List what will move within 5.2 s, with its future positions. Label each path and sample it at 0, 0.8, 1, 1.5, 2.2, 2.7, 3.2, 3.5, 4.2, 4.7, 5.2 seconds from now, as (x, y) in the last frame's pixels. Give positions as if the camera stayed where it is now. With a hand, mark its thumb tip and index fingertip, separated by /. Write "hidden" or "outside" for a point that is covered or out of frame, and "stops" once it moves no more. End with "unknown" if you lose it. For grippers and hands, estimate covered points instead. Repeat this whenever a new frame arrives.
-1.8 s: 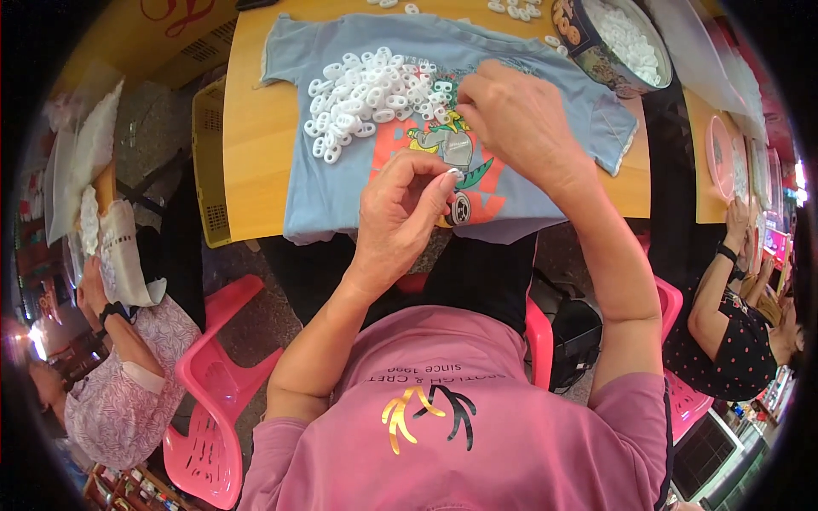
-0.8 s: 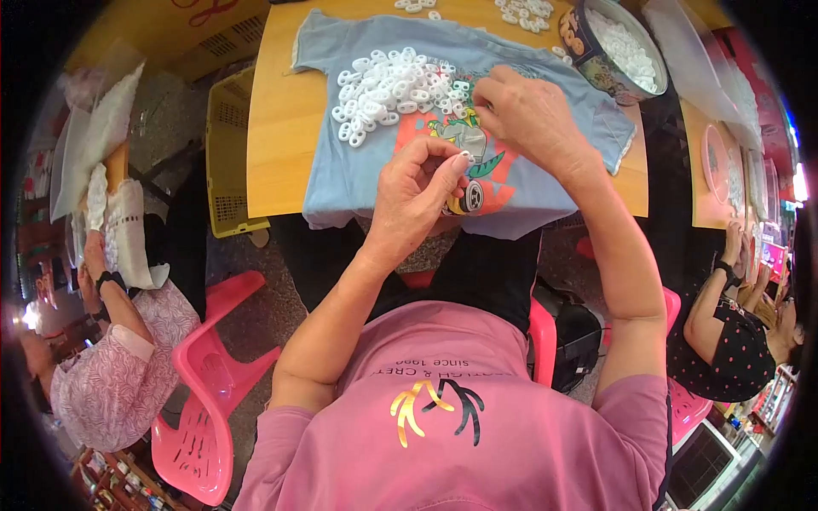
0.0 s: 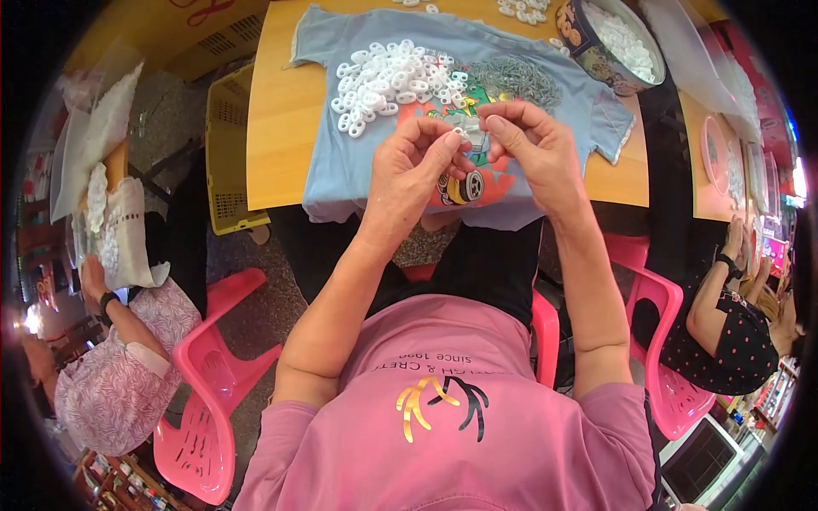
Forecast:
small white plastic cord-lock insert: (460, 132) (477, 148) (477, 149) (472, 148) (450, 152) (460, 168) (445, 157) (449, 180) (379, 163) (396, 159) (422, 164)
white oval two-hole cord-lock shell: hidden hidden hidden hidden hidden hidden hidden hidden hidden (427, 125) (444, 147)
tiny metal spring: (482, 124) (487, 139) (486, 142) (477, 145) (464, 148) hidden hidden hidden hidden (403, 162) hidden
left hand: (456, 136)/(458, 134) (474, 154)/(470, 154) (475, 155)/(470, 153) (474, 158)/(468, 157) (449, 156)/(446, 157) (458, 172)/(453, 176) (444, 162)/(443, 165) (448, 181)/(444, 184) (374, 164)/(378, 168) (390, 162)/(394, 158) (415, 169)/(419, 159)
right hand: (491, 122)/(481, 114) (501, 137)/(480, 135) (499, 137)/(480, 134) (489, 146)/(480, 142) (478, 149)/(465, 145) (472, 165)/(484, 163) (464, 155)/(472, 153) (459, 179)/(469, 178) (415, 103)/(414, 91) (437, 122)/(427, 106) (456, 150)/(445, 132)

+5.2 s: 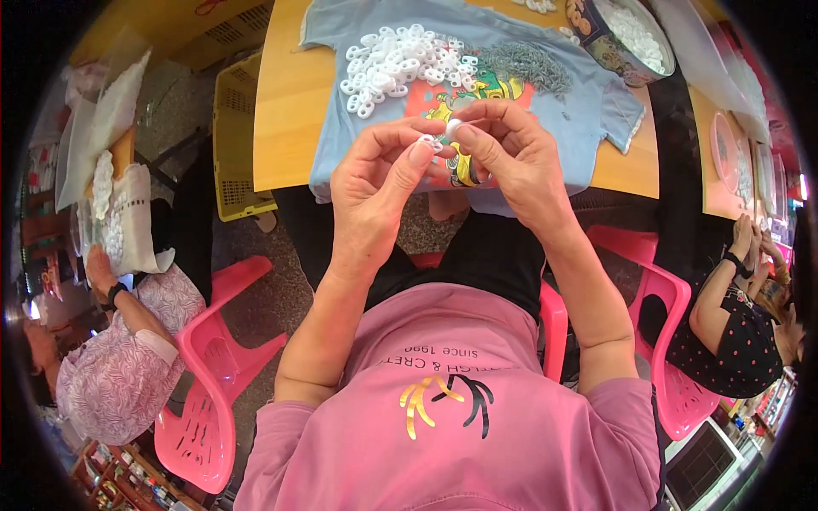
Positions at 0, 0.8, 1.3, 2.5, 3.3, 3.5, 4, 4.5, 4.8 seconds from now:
small white plastic cord-lock insert: (431, 142) (378, 123) (398, 125) (432, 134) (433, 138) (437, 140) (447, 143) (442, 146) (451, 146)
white oval two-hole cord-lock shell: (454, 128) (459, 101) (456, 100) (447, 98) (464, 127) (465, 128) (461, 136) (461, 137) (475, 132)
left hand: (424, 147)/(428, 137) (373, 125)/(379, 119) (391, 127)/(396, 124) (429, 141)/(428, 132) (426, 145)/(428, 135) (431, 147)/(432, 138) (439, 149)/(441, 138) (440, 155)/(436, 140) (446, 152)/(443, 144)
right hand: (465, 130)/(455, 112) (507, 99)/(504, 86) (468, 108)/(468, 94) (457, 99)/(452, 87) (488, 128)/(476, 120) (485, 136)/(475, 121) (480, 140)/(471, 128) (485, 140)/(470, 129) (495, 139)/(481, 124)

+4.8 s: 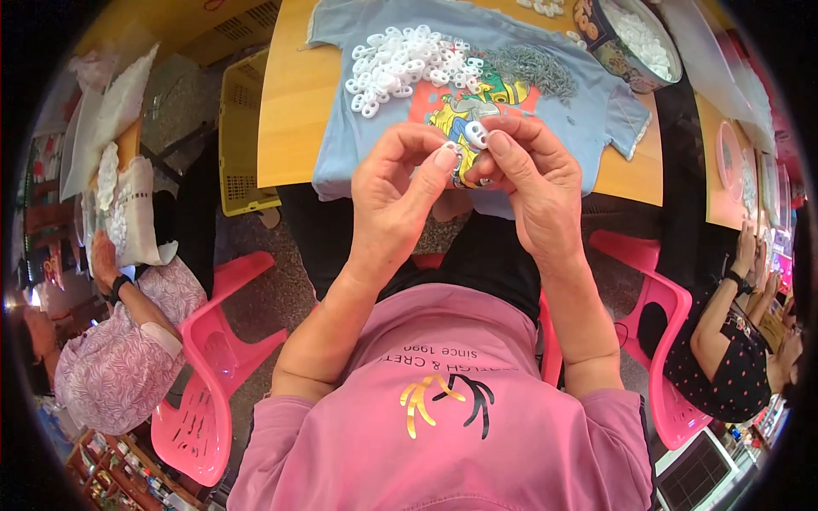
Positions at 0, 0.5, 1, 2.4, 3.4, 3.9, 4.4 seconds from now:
small white plastic cord-lock insert: (452, 148) (453, 146) (450, 141) (443, 143) (434, 141) hidden hidden
white oval two-hole cord-lock shell: (477, 134) (474, 133) (468, 133) (459, 135) (443, 135) (433, 155) (403, 189)
left hand: (447, 154)/(445, 146) (451, 153)/(447, 149) (445, 148)/(445, 149) (442, 150)/(439, 150) (434, 149)/(432, 145) (420, 166)/(443, 132) (391, 207)/(445, 171)
right hand: (497, 142)/(483, 126) (495, 140)/(486, 122) (488, 141)/(481, 122) (474, 145)/(467, 130) (460, 145)/(457, 131) (460, 149)/(457, 109) (429, 185)/(439, 113)

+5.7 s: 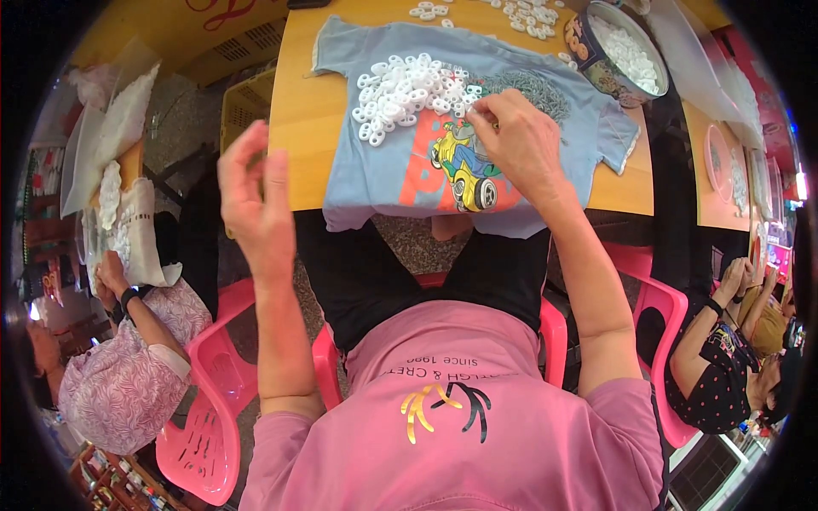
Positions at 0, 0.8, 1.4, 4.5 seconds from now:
left hand: (280, 153)/(265, 129) (462, 167)/(460, 158) (468, 181)/(470, 166) (452, 172)/(452, 162)
right hand: (477, 116)/(485, 108) (483, 166)/(474, 158) (489, 188)/(496, 176) (583, 136)/(579, 132)

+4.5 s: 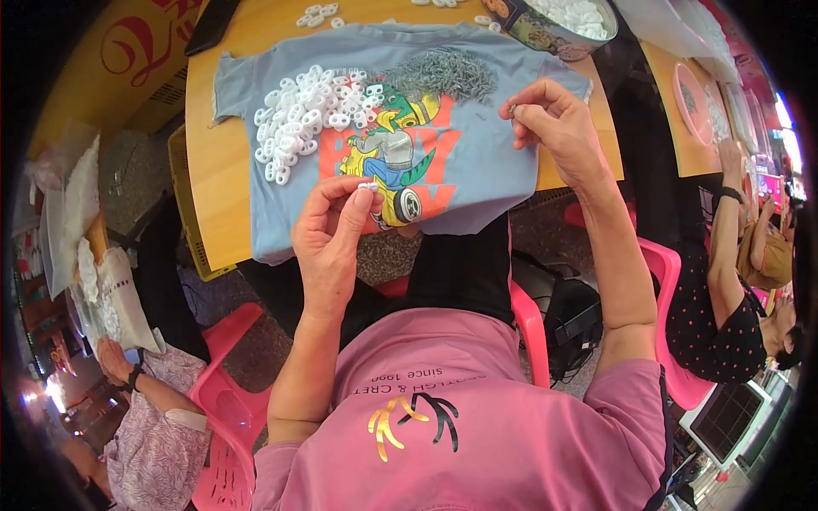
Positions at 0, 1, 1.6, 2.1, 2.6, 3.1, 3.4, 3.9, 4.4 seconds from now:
small white plastic cord-lock insert: (368, 187) (365, 182) (367, 183) (369, 181) (370, 180) (367, 178) (368, 189) (379, 201) (382, 206)
tiny metal spring: (513, 110) hidden hidden hidden hidden (432, 175) (382, 184) (385, 193) (390, 197)
left hand: (363, 194)/(364, 181) (360, 190)/(363, 177) (362, 191)/(365, 178) (364, 188)/(365, 175) (367, 187)/(368, 174) (360, 185)/(367, 176) (360, 201)/(365, 190) (370, 211)/(374, 203) (375, 215)/(377, 208)
right hand: (519, 109)/(515, 105) (525, 258)/(525, 256) (509, 261)/(513, 253) (526, 170)/(525, 155) (496, 197)/(500, 185) (446, 181)/(439, 164) (394, 183)/(387, 170) (389, 188)/(388, 183) (393, 194)/(398, 191)

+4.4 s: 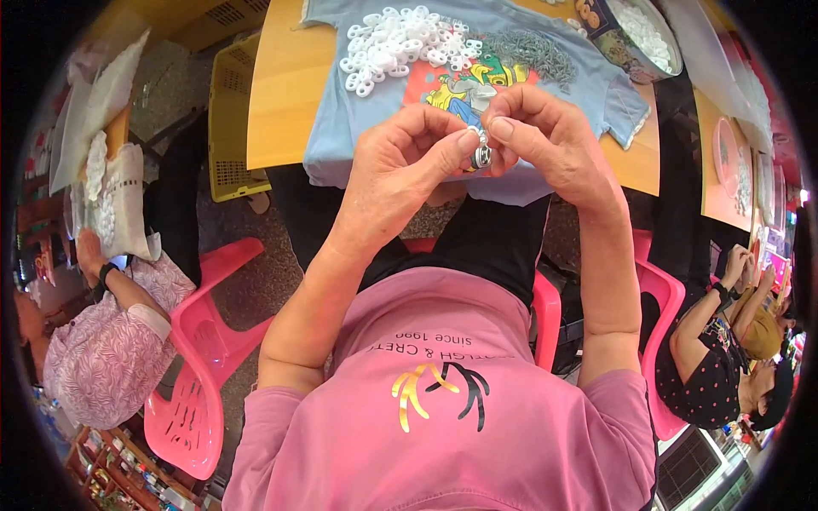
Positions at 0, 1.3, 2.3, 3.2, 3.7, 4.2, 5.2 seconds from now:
small white plastic cord-lock insert: (477, 133) (480, 137) (474, 127) (472, 124) (470, 123) (460, 107) (463, 118)
left hand: (472, 137)/(467, 136) (476, 142)/(470, 144) (467, 131)/(468, 129) (466, 127)/(461, 130) (466, 128)/(462, 131) (458, 106)/(453, 109) (460, 125)/(457, 126)
right hand: (494, 123)/(491, 127) (494, 129)/(494, 130) (490, 115)/(477, 118) (488, 112)/(474, 111) (484, 115)/(473, 112) (480, 121)/(466, 115) (484, 122)/(482, 120)

